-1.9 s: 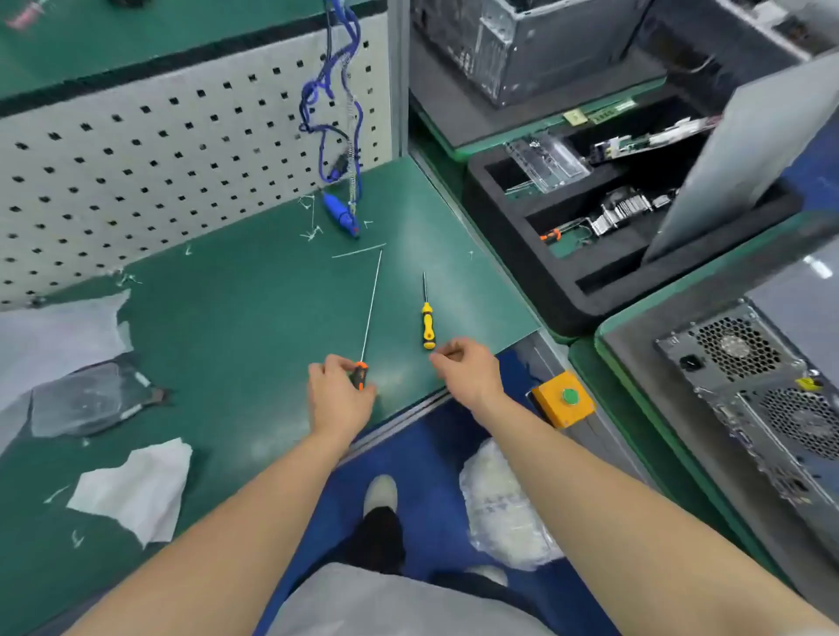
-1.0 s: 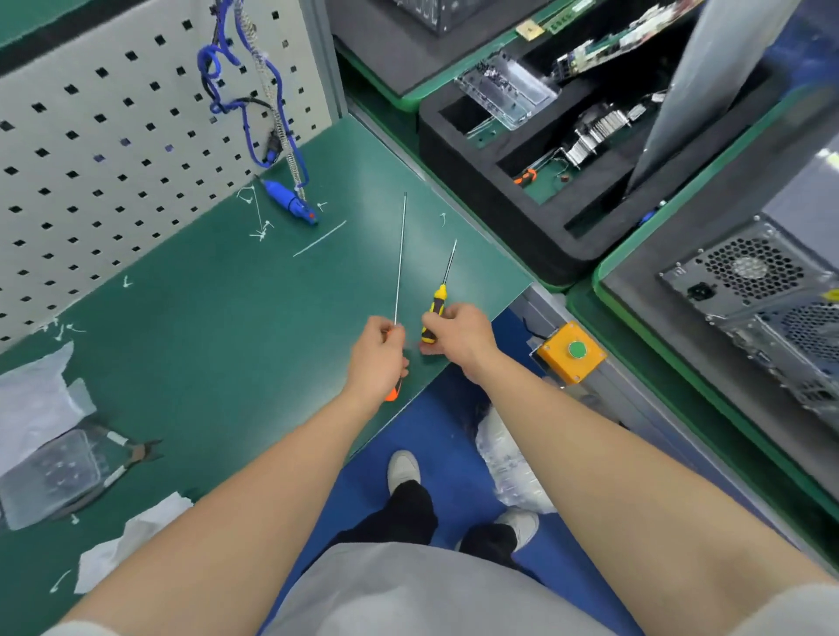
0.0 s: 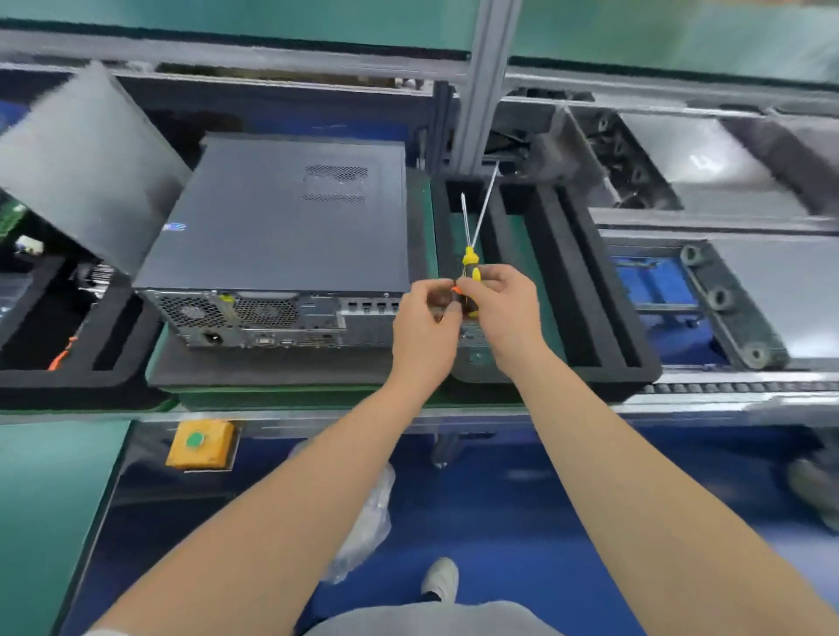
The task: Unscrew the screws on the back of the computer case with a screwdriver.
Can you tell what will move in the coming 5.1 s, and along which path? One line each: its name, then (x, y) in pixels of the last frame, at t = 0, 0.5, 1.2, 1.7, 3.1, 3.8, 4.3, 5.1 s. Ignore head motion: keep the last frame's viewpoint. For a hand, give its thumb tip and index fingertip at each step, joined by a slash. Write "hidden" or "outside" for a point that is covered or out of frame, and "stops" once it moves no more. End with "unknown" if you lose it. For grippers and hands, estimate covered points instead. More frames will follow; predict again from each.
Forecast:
long orange-handled screwdriver: (467, 260) (439, 323) (422, 319) (397, 279) stops
yellow and black screwdriver: (471, 258) (441, 311) (438, 309) (445, 263) (379, 358) (380, 358) (386, 346) (379, 339)
left hand: (453, 305)/(455, 285) (439, 347)/(439, 342) (418, 346)/(418, 339) (378, 305)/(395, 309) (388, 318)/(400, 311) stops
right hand: (460, 283)/(467, 276) (437, 328)/(438, 326) (433, 324)/(437, 321) (443, 286)/(443, 270) (395, 347)/(374, 359) (397, 345)/(374, 354) (387, 344)/(389, 335) (390, 346)/(379, 370)

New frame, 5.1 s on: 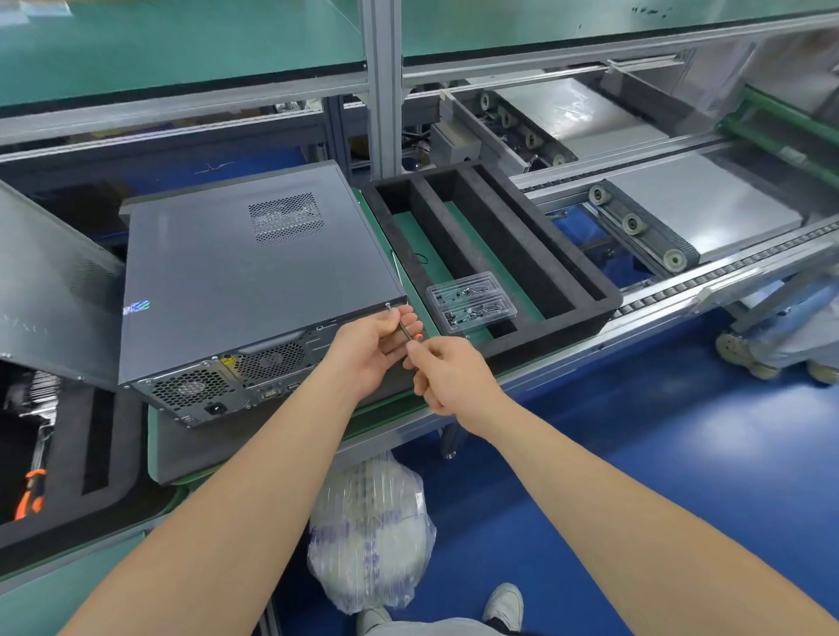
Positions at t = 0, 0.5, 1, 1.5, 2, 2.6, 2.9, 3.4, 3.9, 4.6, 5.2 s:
yellow and black screwdriver: (412, 341) (419, 346) (414, 354) (417, 347) (418, 346) (418, 345) (412, 336) (419, 352) (423, 345) (416, 353) (417, 362)
left hand: (395, 319)/(410, 312) (405, 312)/(408, 319) (402, 315)/(407, 320) (408, 305)/(411, 317) (404, 312)/(405, 315) (407, 310)/(410, 315) (408, 312)/(408, 318) (402, 317)/(410, 316) (389, 314)/(401, 312) (392, 311)/(404, 311) (390, 319)/(405, 314)
right hand: (417, 346)/(413, 372) (407, 345)/(424, 351) (412, 339)/(406, 371) (410, 346)/(424, 349) (416, 341)/(404, 361) (410, 348)/(418, 335) (405, 331)/(415, 352) (410, 353)/(418, 370) (420, 344)/(427, 351) (405, 354)/(419, 355) (405, 351)/(403, 373)

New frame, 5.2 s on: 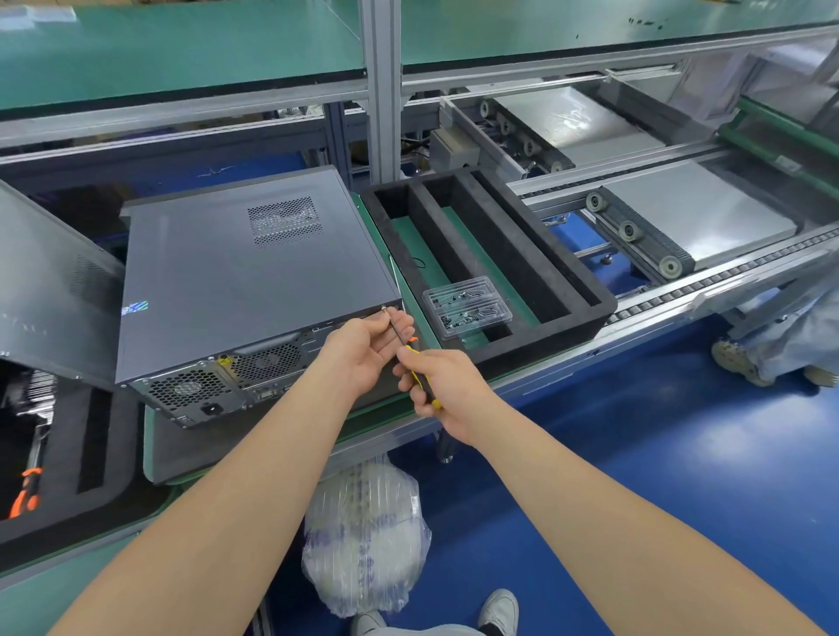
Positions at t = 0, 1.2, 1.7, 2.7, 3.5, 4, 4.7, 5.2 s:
yellow and black screwdriver: (410, 365) (413, 359) (413, 377) (240, 439) (230, 420) (224, 430) (229, 413) (219, 418)
left hand: (385, 322)/(399, 316) (387, 311)/(403, 312) (363, 332)/(375, 327) (223, 386)/(245, 374) (220, 380)/(240, 359) (217, 379)/(237, 365) (221, 367)/(237, 364) (220, 369)/(234, 362)
right hand: (399, 353)/(396, 375) (397, 363)/(414, 366) (400, 383)/(405, 389) (236, 424)/(225, 450) (230, 417)/(222, 434) (216, 416)/(201, 437) (217, 419)/(229, 407) (221, 400)/(202, 433)

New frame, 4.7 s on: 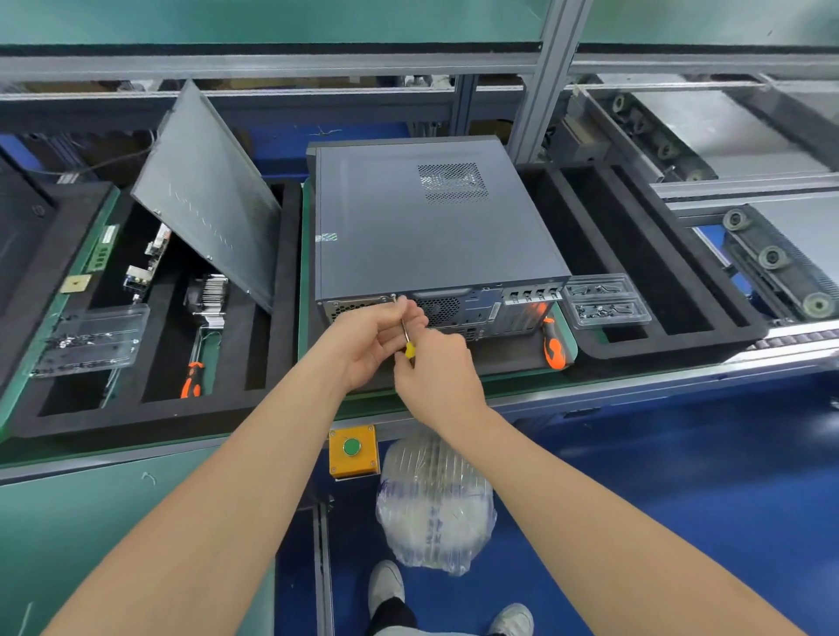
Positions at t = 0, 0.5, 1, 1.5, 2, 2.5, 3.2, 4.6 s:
right hand: (401, 352)/(407, 344) (408, 336)/(395, 360) (403, 341)/(410, 332) (409, 340)/(394, 358) (410, 350)/(410, 314) (409, 337)/(394, 370) (409, 326)/(385, 364) (410, 360)/(418, 343)

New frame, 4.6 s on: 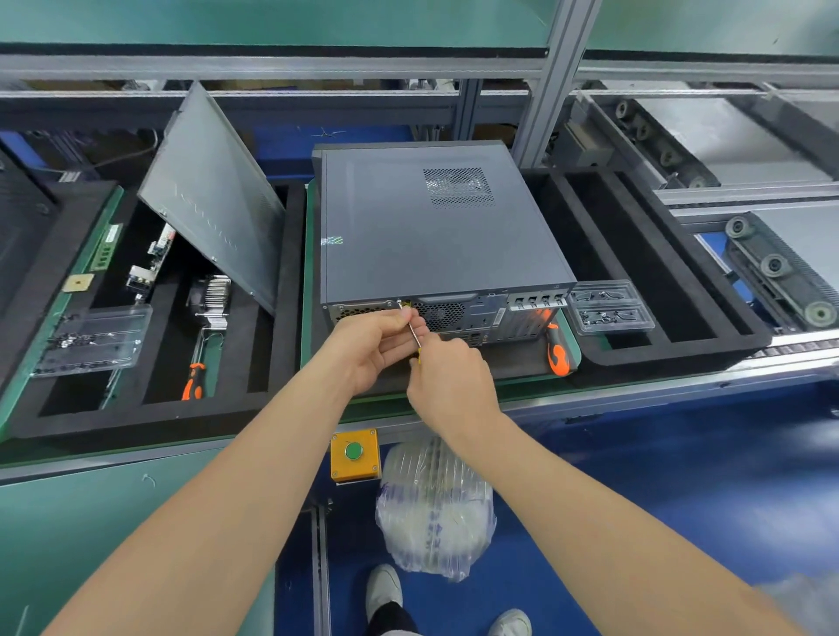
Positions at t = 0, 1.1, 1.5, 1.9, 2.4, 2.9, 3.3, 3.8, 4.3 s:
yellow and black screwdriver: (418, 344) (421, 355) (414, 357) (419, 354) (415, 361) (414, 362) (417, 371) (437, 385) (495, 359)
left hand: (411, 318)/(416, 316) (402, 307)/(413, 310) (402, 306)/(416, 310) (414, 316)/(416, 314) (405, 318)/(418, 313) (402, 307)/(413, 310) (401, 316)/(412, 314) (387, 324)/(403, 318) (446, 360)/(455, 348)
right hand: (415, 365)/(423, 349) (400, 352)/(421, 371) (409, 350)/(400, 360) (411, 360)/(417, 347) (414, 357)/(380, 379) (378, 374)/(413, 376) (382, 380)/(412, 391) (405, 394)/(428, 407) (475, 360)/(478, 377)

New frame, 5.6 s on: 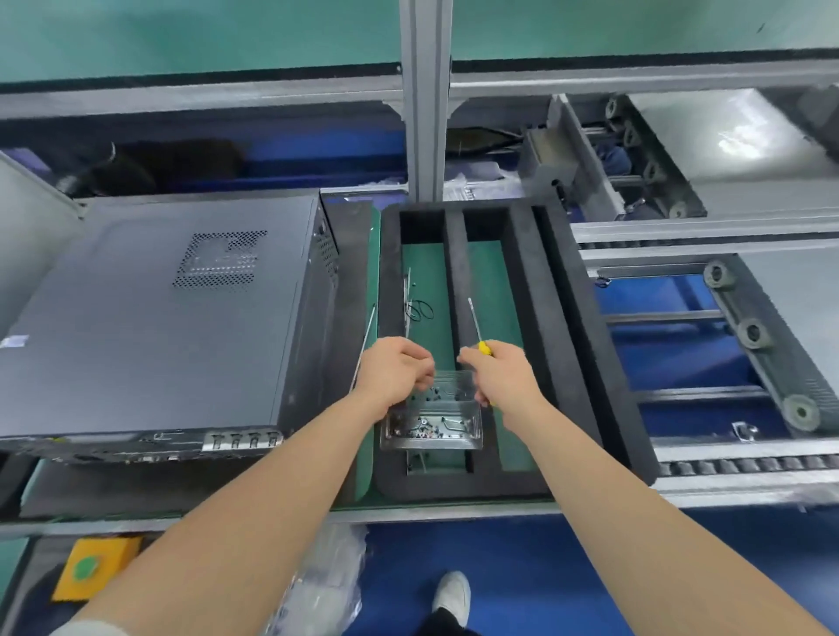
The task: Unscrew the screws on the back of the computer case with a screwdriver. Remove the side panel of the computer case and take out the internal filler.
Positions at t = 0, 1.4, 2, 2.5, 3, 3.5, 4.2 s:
long orange-handled screwdriver: (359, 367) (330, 440) (323, 445) stops
yellow and black screwdriver: (484, 348) (351, 429) (353, 438) stops
left hand: (425, 365)/(426, 361) (287, 483)/(324, 432) (224, 492)/(262, 481) (206, 489)/(227, 483) (32, 416)/(56, 406) (143, 359)/(167, 314) (129, 362)/(154, 316)
right hand: (465, 354)/(468, 368) (343, 426)/(362, 420) (356, 451)/(359, 436) (315, 448)/(316, 442) (106, 456)/(117, 468) (96, 413)/(96, 438) (89, 424)/(89, 436)

